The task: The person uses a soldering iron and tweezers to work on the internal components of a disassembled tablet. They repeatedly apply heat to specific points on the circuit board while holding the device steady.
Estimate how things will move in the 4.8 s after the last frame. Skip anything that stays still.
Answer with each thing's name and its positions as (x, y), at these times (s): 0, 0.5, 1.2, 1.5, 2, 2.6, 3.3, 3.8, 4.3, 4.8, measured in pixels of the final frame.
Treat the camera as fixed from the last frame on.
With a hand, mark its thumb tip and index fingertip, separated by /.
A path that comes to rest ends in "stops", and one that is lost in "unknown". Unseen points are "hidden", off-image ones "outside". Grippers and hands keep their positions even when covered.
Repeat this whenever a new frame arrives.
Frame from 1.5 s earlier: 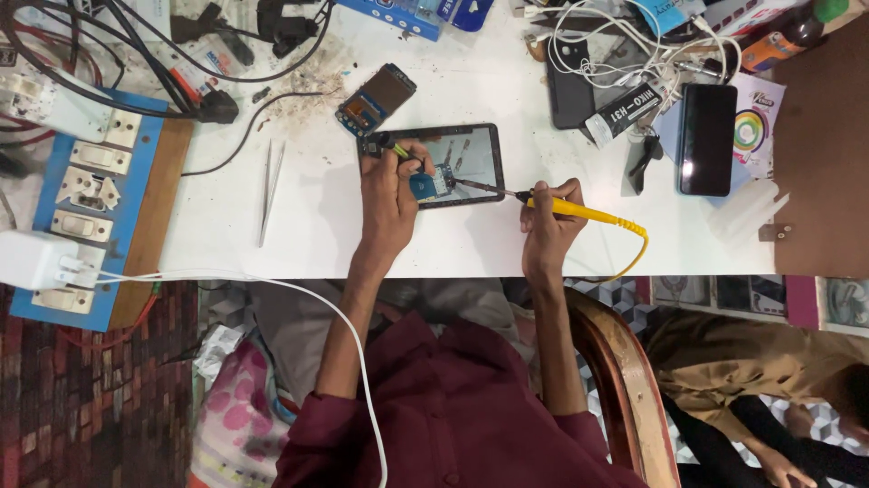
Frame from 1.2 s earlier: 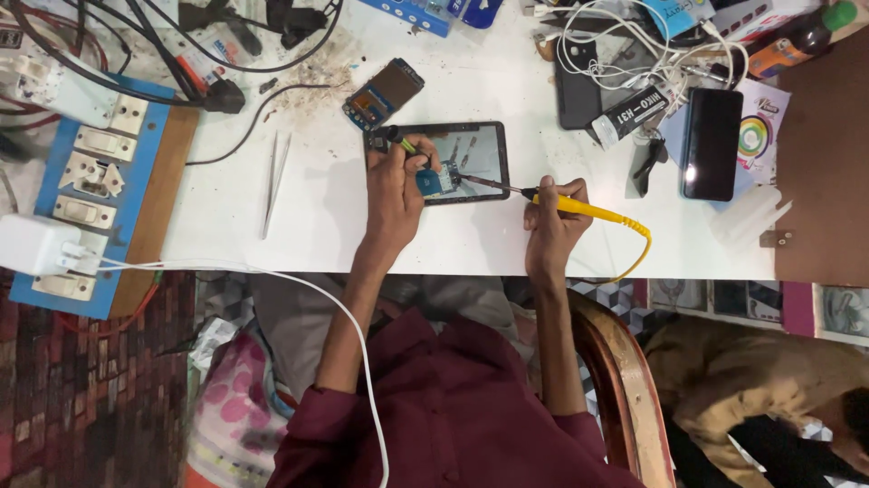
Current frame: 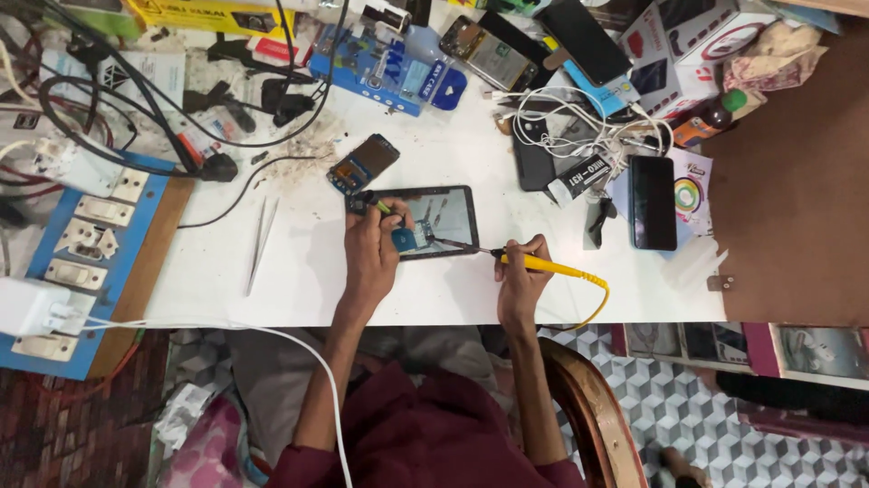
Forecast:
yellow soldering iron: (531, 262) (530, 264) (534, 265) (534, 264) (543, 251) (552, 255) (553, 250) (545, 249) (545, 245) (541, 259)
right hand: (514, 242)/(520, 256) (512, 245)/(522, 257) (519, 243)/(525, 259) (530, 242)/(529, 261) (539, 241)/(533, 234) (550, 228)/(539, 247) (557, 239)/(542, 238) (539, 228)/(533, 244) (534, 230)/(531, 233) (529, 240)/(526, 256)

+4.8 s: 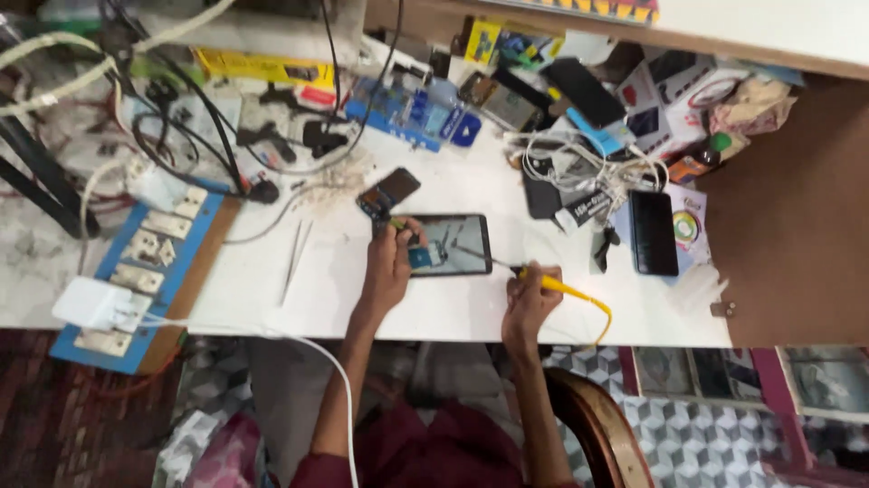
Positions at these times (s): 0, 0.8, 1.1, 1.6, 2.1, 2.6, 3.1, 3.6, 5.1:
yellow soldering iron: (547, 282) (534, 278) (530, 279) (533, 279) (535, 277) (531, 275) (531, 277) (530, 276) (522, 267)
right hand: (536, 264)/(534, 280) (519, 261)/(525, 277) (515, 260)/(522, 278) (517, 260)/(521, 278) (518, 258)/(522, 275) (514, 259)/(520, 273) (517, 259)/(520, 275) (514, 259)/(522, 273) (505, 248)/(515, 264)

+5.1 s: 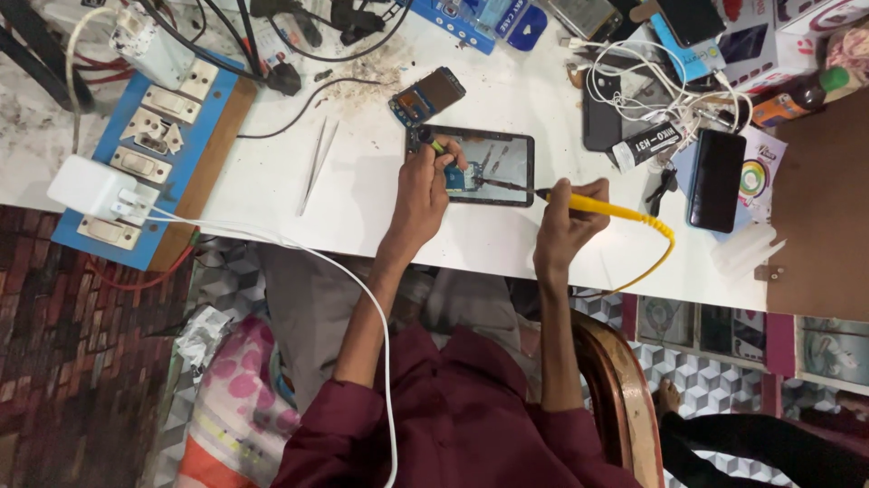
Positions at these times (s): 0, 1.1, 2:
right hand: (564, 177)/(573, 198) (548, 158)/(554, 190) (579, 192)/(568, 207)

